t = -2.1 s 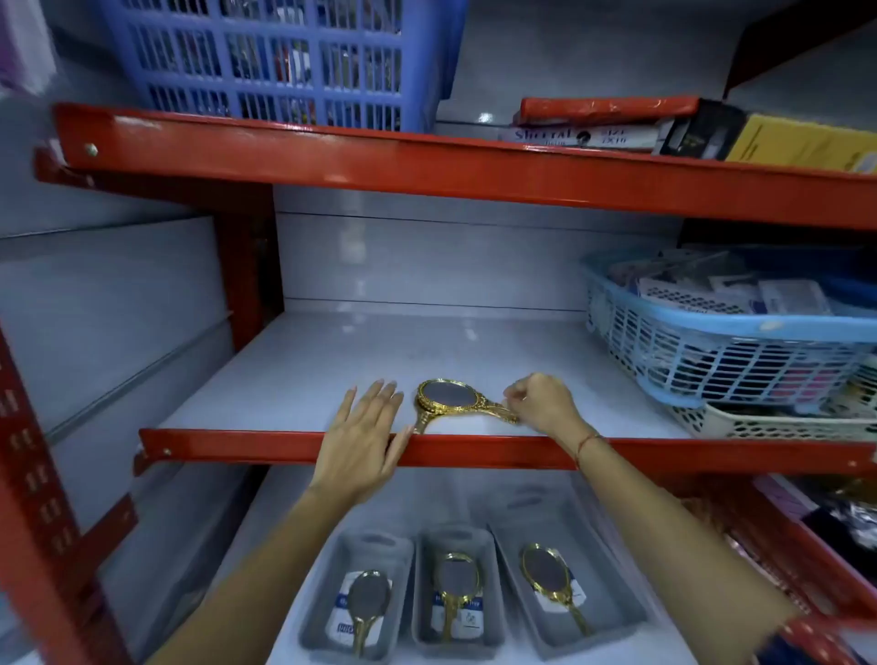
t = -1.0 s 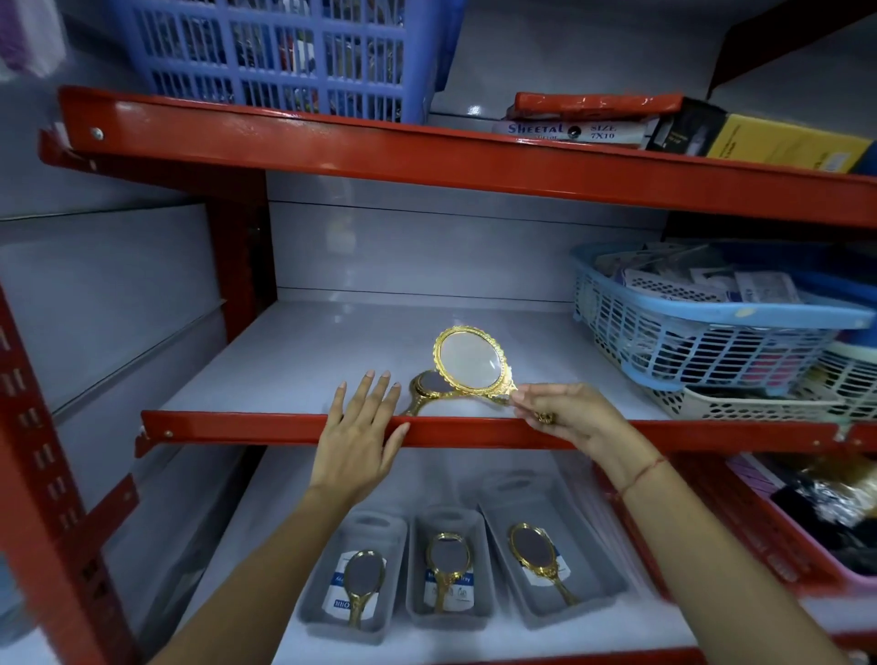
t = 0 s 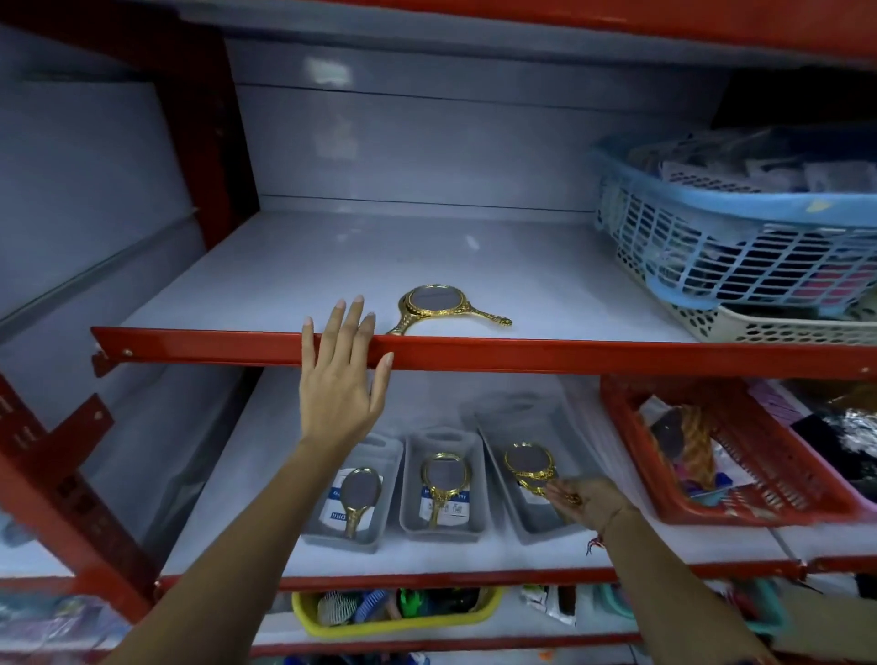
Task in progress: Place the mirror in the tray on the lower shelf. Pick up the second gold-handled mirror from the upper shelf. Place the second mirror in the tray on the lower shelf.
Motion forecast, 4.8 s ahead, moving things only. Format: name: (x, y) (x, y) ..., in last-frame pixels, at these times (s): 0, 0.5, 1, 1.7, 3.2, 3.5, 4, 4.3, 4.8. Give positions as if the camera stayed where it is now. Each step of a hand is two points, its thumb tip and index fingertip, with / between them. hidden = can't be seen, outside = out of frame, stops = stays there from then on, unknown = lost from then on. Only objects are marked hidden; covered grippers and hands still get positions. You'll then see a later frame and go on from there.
round gold hand mirror: (443, 302) (443, 302) (443, 302) (439, 300) (446, 459) (444, 467) (439, 475) stops
left hand: (386, 349)/(368, 315) (381, 346)/(362, 308) (382, 349)/(364, 311) (382, 357)/(366, 325) (385, 358)/(367, 331) (381, 355)/(369, 328) (383, 352)/(370, 323) (382, 356)/(368, 329) (350, 342)/(326, 288)
right hand: (553, 491)/(549, 490) (555, 489)/(561, 497) (549, 474)/(551, 483) (478, 305)/(475, 301) (456, 495)/(444, 489) (441, 490)/(434, 487) (440, 502)/(438, 505) (444, 486)/(438, 493) (436, 326)/(438, 320)

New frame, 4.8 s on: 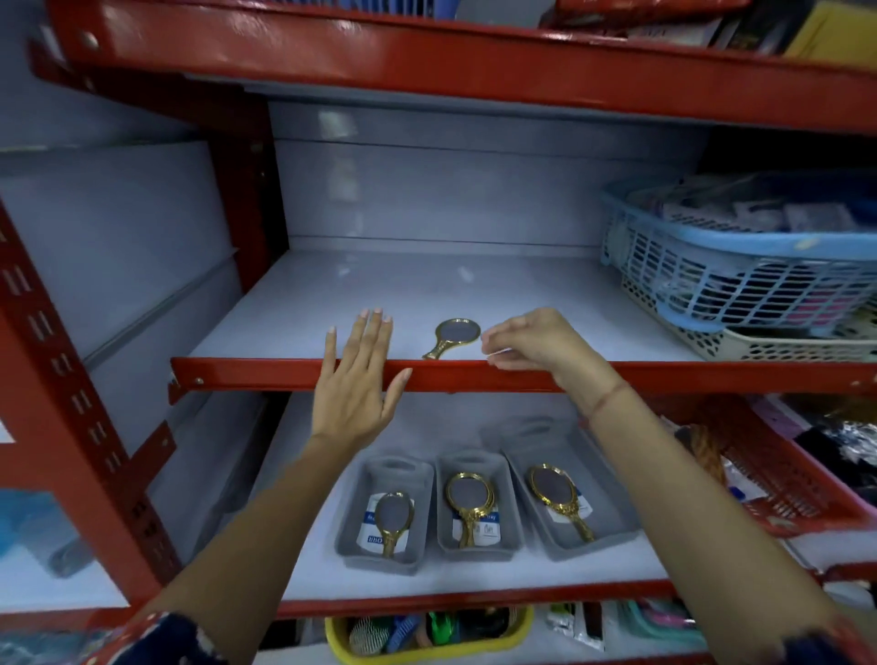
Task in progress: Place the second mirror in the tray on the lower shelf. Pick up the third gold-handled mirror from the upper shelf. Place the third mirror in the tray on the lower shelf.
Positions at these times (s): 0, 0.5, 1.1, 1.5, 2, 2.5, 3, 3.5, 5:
small oval gold hand mirror: (454, 335) (437, 323) (447, 291) (451, 406) (411, 476) (393, 508) (398, 511) (393, 507) (395, 524)
left hand: (404, 367)/(380, 320) (389, 357)/(365, 323) (390, 358)/(368, 325) (389, 364)/(367, 325) (381, 357)/(365, 319) (382, 357)/(370, 317) (395, 470)/(386, 450) (377, 460)/(415, 506) (456, 462)/(474, 496)
right hand: (484, 351)/(483, 346) (433, 343)/(452, 338) (454, 329)/(456, 323) (460, 471)/(451, 456) (414, 520)/(410, 514) (406, 529)/(397, 527) (413, 493)/(406, 498) (408, 492)/(394, 524) (481, 482)/(472, 499)

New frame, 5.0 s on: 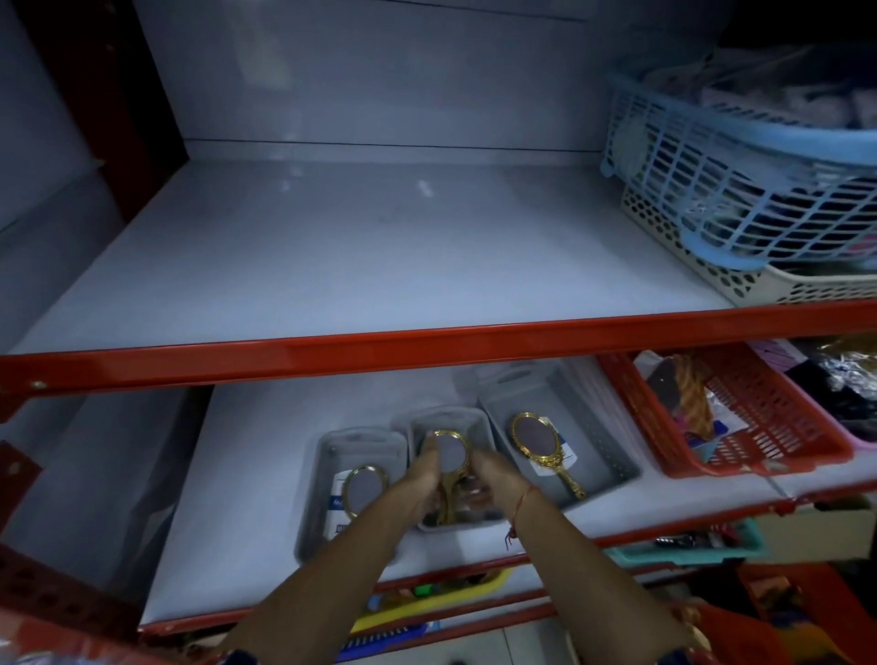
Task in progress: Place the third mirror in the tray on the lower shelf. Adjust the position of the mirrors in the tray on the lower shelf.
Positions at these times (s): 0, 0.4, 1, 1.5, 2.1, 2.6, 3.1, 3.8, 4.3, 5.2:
large ornate gold hand mirror: (541, 446) (541, 446) (541, 446) (541, 446) (530, 447) (521, 446) (529, 447) stops
small grey plastic tray: (455, 466) (455, 466) (455, 466) (455, 466) (455, 466) (455, 466) (455, 466) (455, 466) (464, 465) (475, 497)
large grey plastic tray: (556, 435) (556, 435) (556, 435) (556, 435) (556, 435) (556, 435) (556, 435) (556, 435) (559, 434) (575, 463)
left hand: (432, 431)/(454, 463) (446, 440)/(471, 488) (438, 431)/(461, 493) (496, 401)/(516, 431) (536, 421)/(547, 455) (543, 430)/(571, 467) (455, 433)/(471, 452) (441, 451)/(474, 493) (509, 483)/(505, 489) (512, 560)/(507, 542)
right hand: (461, 448)/(451, 468) (473, 462)/(472, 480) (467, 465)/(464, 496) (547, 405)/(537, 433) (583, 447)/(583, 465) (563, 447)/(563, 471) (504, 428)/(493, 440) (484, 477)/(487, 488) (533, 463)/(525, 468) (584, 540)/(552, 535)

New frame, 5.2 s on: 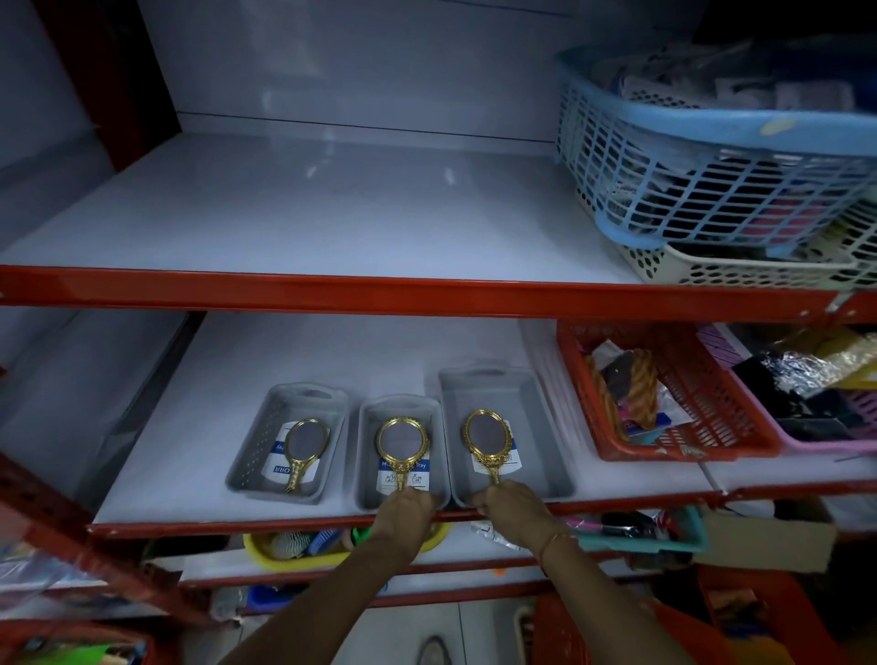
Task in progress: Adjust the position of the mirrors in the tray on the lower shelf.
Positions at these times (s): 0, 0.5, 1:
left hand: (423, 511)/(425, 496) (373, 471)/(371, 440) (307, 512)/(328, 493)
right hand: (492, 499)/(468, 494) (459, 482)/(457, 479) (406, 506)/(390, 501)

